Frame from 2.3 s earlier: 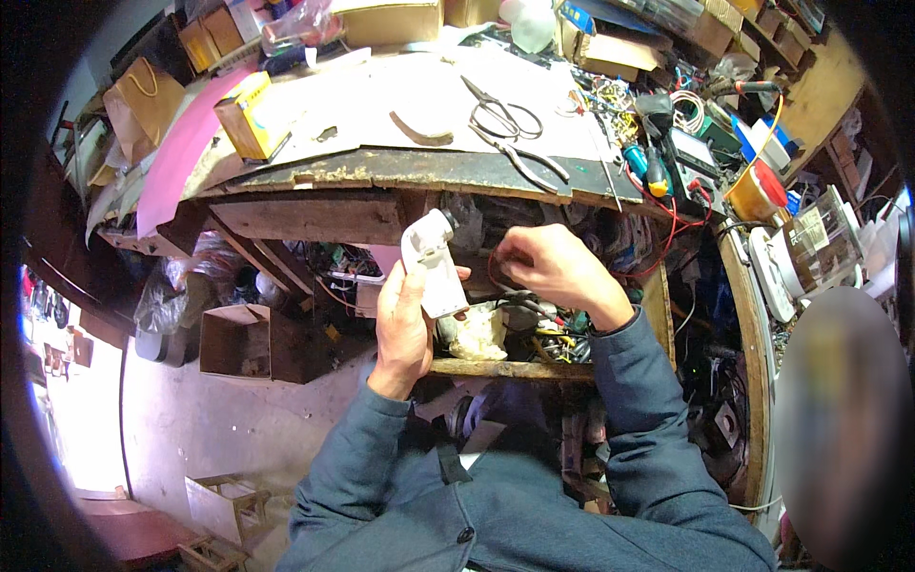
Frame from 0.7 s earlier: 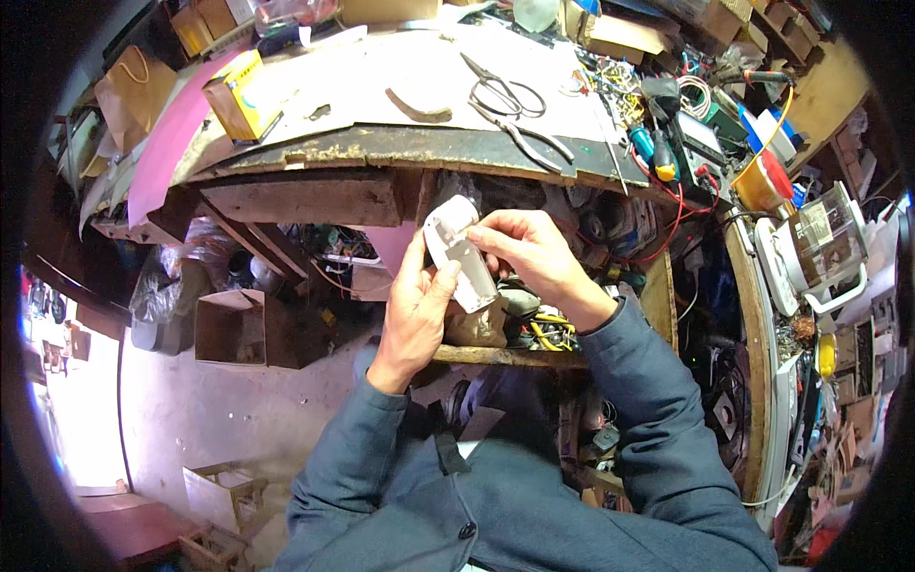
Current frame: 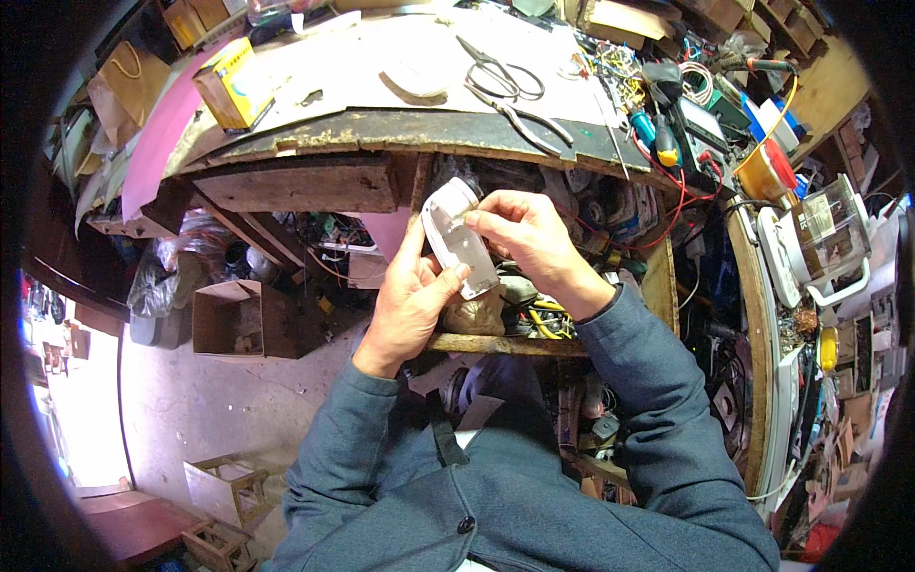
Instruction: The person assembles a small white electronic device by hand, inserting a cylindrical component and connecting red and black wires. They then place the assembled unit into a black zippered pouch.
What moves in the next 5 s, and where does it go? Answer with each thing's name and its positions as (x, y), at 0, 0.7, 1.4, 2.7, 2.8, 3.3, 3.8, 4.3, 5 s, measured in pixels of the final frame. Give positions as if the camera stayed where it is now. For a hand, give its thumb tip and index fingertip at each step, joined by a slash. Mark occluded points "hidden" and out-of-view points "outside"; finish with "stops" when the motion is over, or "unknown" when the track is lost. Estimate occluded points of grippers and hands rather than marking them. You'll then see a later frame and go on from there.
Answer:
white electric shaver body: (459, 239) (460, 239) (458, 237) (461, 240) (459, 240) (460, 242) (435, 223) (411, 219) (412, 222)
left hand: (470, 268)/(448, 208) (466, 253)/(459, 210) (466, 254)/(457, 205) (471, 266)/(443, 204) (468, 265)/(444, 206) (468, 263)/(445, 202) (449, 252)/(405, 193) (430, 246)/(366, 196) (428, 244)/(380, 200)
right hand: (466, 218)/(464, 225) (466, 210)/(466, 228) (469, 203)/(466, 225) (464, 215)/(463, 232) (463, 217)/(463, 234) (465, 215)/(463, 230) (476, 208)/(462, 226) (459, 251)/(444, 223) (458, 254)/(446, 229)

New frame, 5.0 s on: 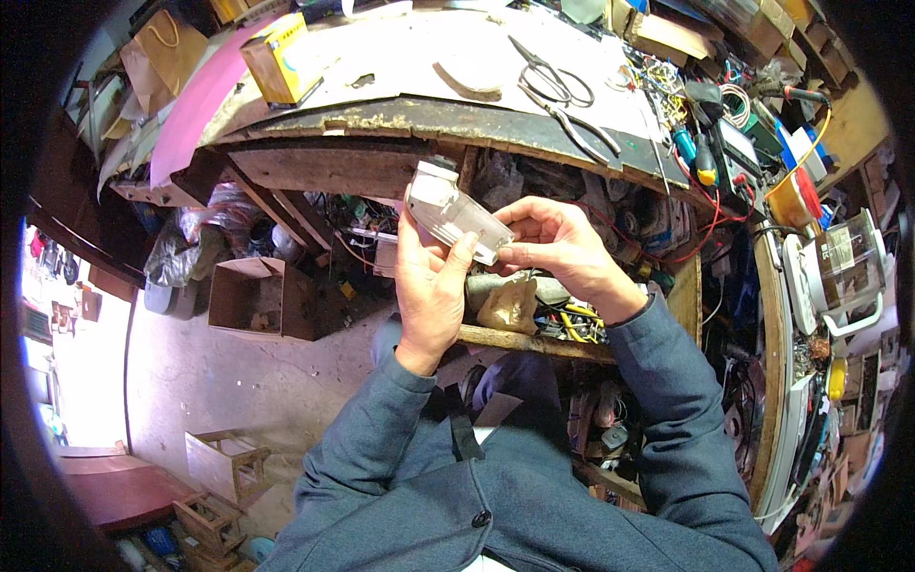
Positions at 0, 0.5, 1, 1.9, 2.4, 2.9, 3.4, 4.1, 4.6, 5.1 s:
white electric shaver body: (457, 214) (459, 217) (470, 218) (468, 232) (474, 237) (475, 247) (478, 241) (480, 235) stops
curved white plastic cover: (467, 80) (467, 80) (467, 80) (467, 80) (467, 80) (467, 80) (550, 73) (502, 226) (506, 229) (506, 234)
left hand: (472, 238)/(426, 190) (439, 225)/(436, 191) (452, 231)/(446, 194) (442, 223)/(454, 193) (443, 212)/(468, 193) (473, 219)/(485, 206) (444, 213)/(480, 198) (450, 212)/(474, 185) (452, 205)/(471, 183) (447, 211)/(466, 185)
right hand: (500, 251)/(489, 224) (500, 254)/(487, 227) (484, 264)/(488, 235) (497, 271)/(483, 249) (527, 241)/(524, 252) (474, 91)/(500, 55) (540, 91)/(552, 56) (496, 211)/(517, 159) (494, 196)/(501, 166) (501, 197)/(505, 165)

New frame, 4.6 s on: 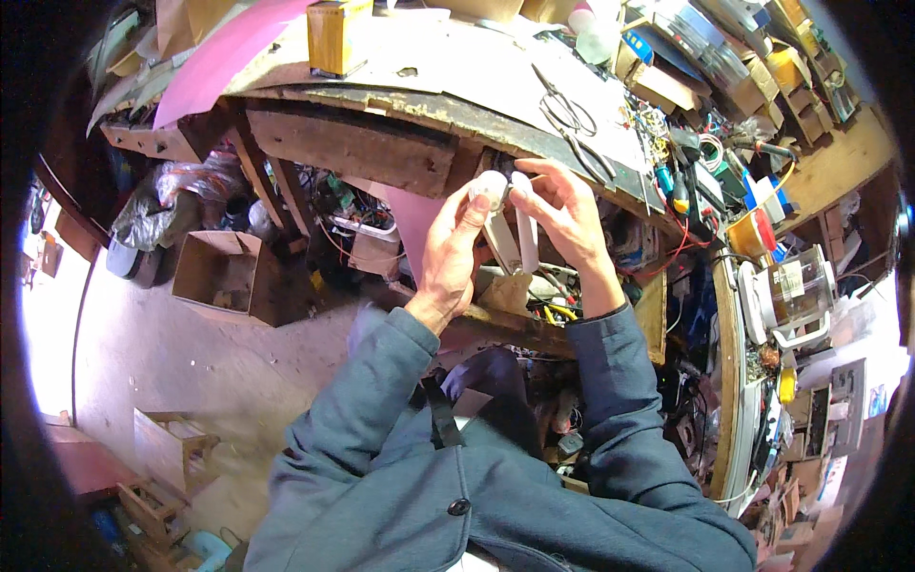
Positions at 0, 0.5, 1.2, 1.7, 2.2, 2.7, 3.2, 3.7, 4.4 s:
curved white plastic cover: (525, 222) (528, 224) (515, 220) (507, 210) (502, 214) (494, 237) stops
left hand: (479, 195)/(488, 182) (478, 199)/(486, 182) (497, 213)/(485, 184) (511, 231)/(478, 178) (521, 245)/(480, 180) (523, 256)/(493, 184) (524, 262)/(504, 193) (523, 259)/(502, 199) (519, 256)/(501, 214)
right hand: (513, 194)/(517, 171) (520, 195)/(524, 171) (503, 208)/(516, 176) (506, 217)/(514, 177) (509, 210)/(515, 180) (495, 243)/(499, 200) (497, 248)/(502, 208) (497, 247)/(506, 204) (490, 246)/(504, 204)

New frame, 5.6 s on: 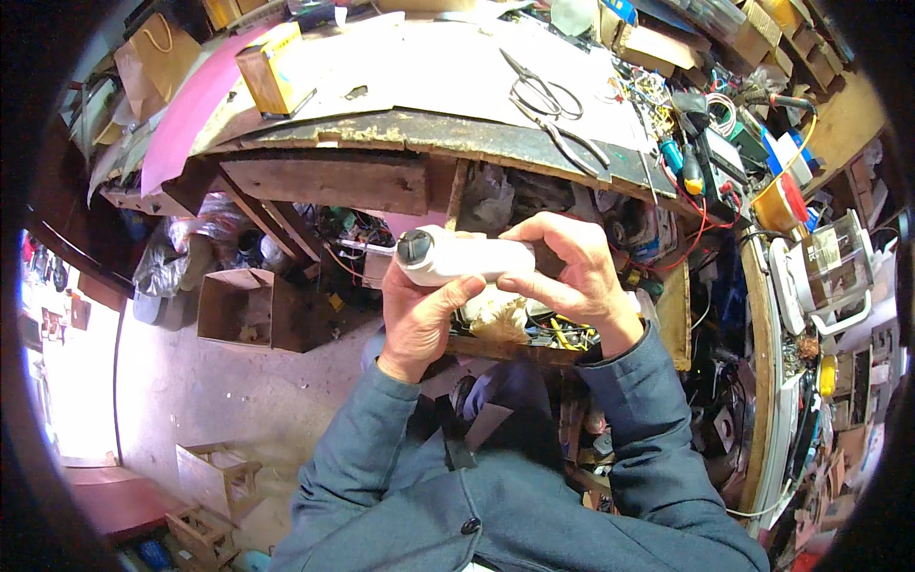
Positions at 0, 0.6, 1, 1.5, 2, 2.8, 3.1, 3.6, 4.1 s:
white electric shaver body: (463, 257) (460, 242) (460, 235) (458, 235) (454, 238) (489, 262) (491, 259) (497, 269) (495, 272)
curved white plastic cover: (463, 275) (460, 255) (462, 247) (460, 246) (453, 252) hidden hidden hidden hidden
round metal shaver head cap: (606, 90) (606, 90) (606, 90) (606, 90) (606, 90) (606, 90) (604, 92) (575, 118) (505, 195)
left hand: (477, 285)/(453, 234) (456, 246)/(449, 226) (453, 237)/(452, 223) (449, 232)/(447, 222) (447, 241)/(439, 223) (491, 261)/(473, 234) (493, 258)/(476, 234) stops
right hand: (498, 283)/(508, 242) (490, 263)/(494, 243) (508, 222)/(502, 259) (507, 220)/(499, 265) (486, 255)/(494, 258) (557, 160)/(562, 156) (609, 102)/(597, 82) (611, 114)/(566, 99) (541, 191)/(502, 182)

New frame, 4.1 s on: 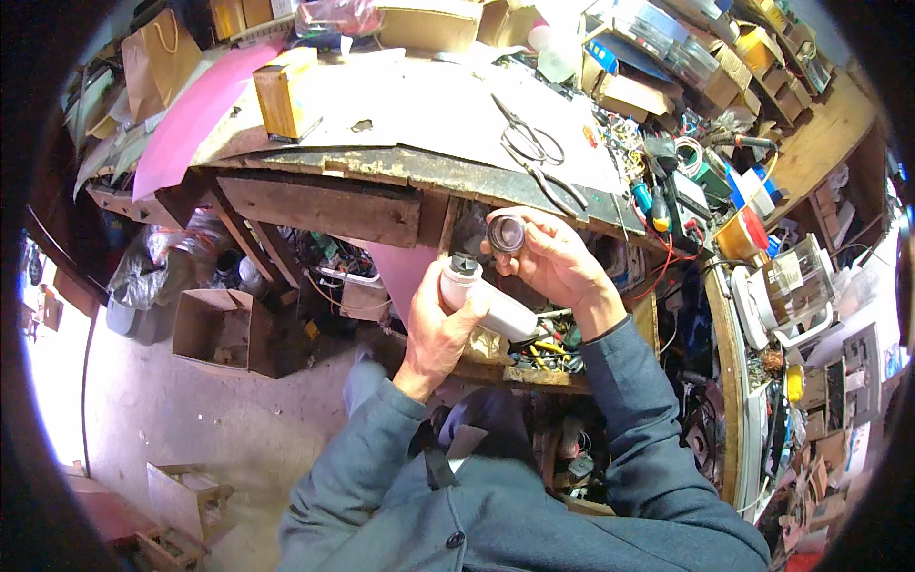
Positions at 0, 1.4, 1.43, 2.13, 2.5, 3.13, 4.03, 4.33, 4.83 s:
white electric shaver body: (486, 300) (491, 333) (491, 334) (491, 336) (482, 324) (462, 327) (466, 325) (467, 309) (470, 312)
round metal shaver head cap: (506, 232) (500, 287) (500, 288) (505, 282) (510, 266) (588, 169) (579, 174) stops
left hand: (486, 294)/(472, 269) (506, 317)/(485, 271) (507, 317)/(485, 271) (504, 321)/(489, 260) (483, 293)/(478, 256) (456, 278)/(473, 269) (472, 278)/(474, 260) (455, 263)/(479, 272) (466, 266)/(480, 274)
right hand: (531, 229)/(495, 220) (507, 305)/(491, 271) (507, 306)/(490, 272) (507, 305)/(492, 270) (511, 280)/(494, 246) (573, 164)/(587, 148) (492, 302)/(480, 261) (493, 289)/(491, 252) (491, 290)/(491, 257)

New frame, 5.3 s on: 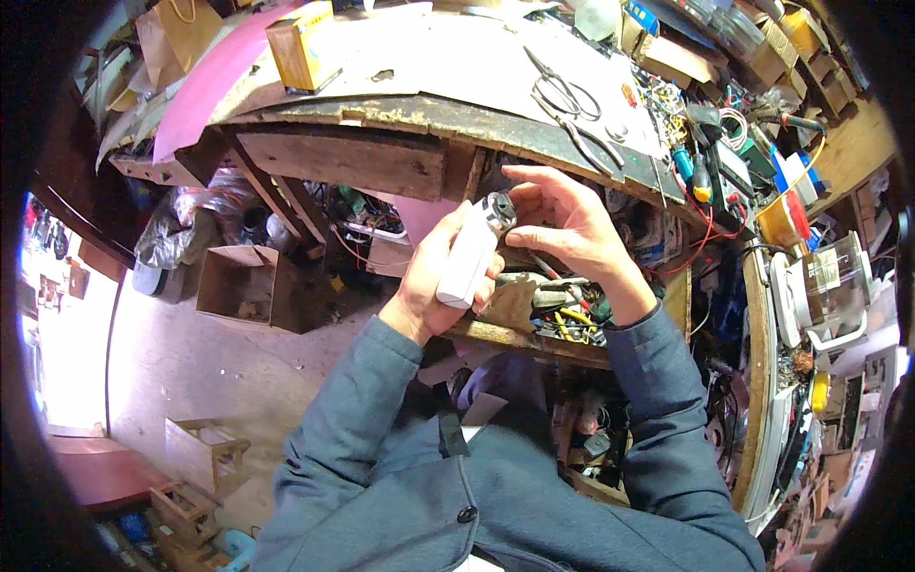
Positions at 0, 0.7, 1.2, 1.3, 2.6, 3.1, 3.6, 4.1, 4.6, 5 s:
white electric shaver body: (470, 255) (475, 261) (473, 261) (475, 260) (470, 253) (469, 251) (480, 259) (481, 260) (488, 268) (486, 266)
round metal shaver head cap: (616, 129) (616, 129) (616, 129) (616, 129) (530, 187) (513, 198) (506, 214) (507, 215) (515, 224) (515, 222)
left hand: (459, 205)/(499, 232) (464, 207)/(505, 232) (460, 208)/(500, 232) (460, 208)/(498, 229) (449, 206)/(488, 220) (444, 203)/(485, 220) (466, 212)/(494, 214) (467, 212)/(495, 214) (486, 223)/(497, 214) (479, 216)/(496, 220)
right hand: (509, 240)/(502, 175) (505, 240)/(500, 202) (502, 239)/(497, 195) (512, 237)/(502, 189) (546, 191)/(524, 164) (525, 212)/(513, 173) (515, 235)/(506, 195) (515, 234)/(505, 196) (512, 214)/(529, 222) (516, 206)/(511, 190)

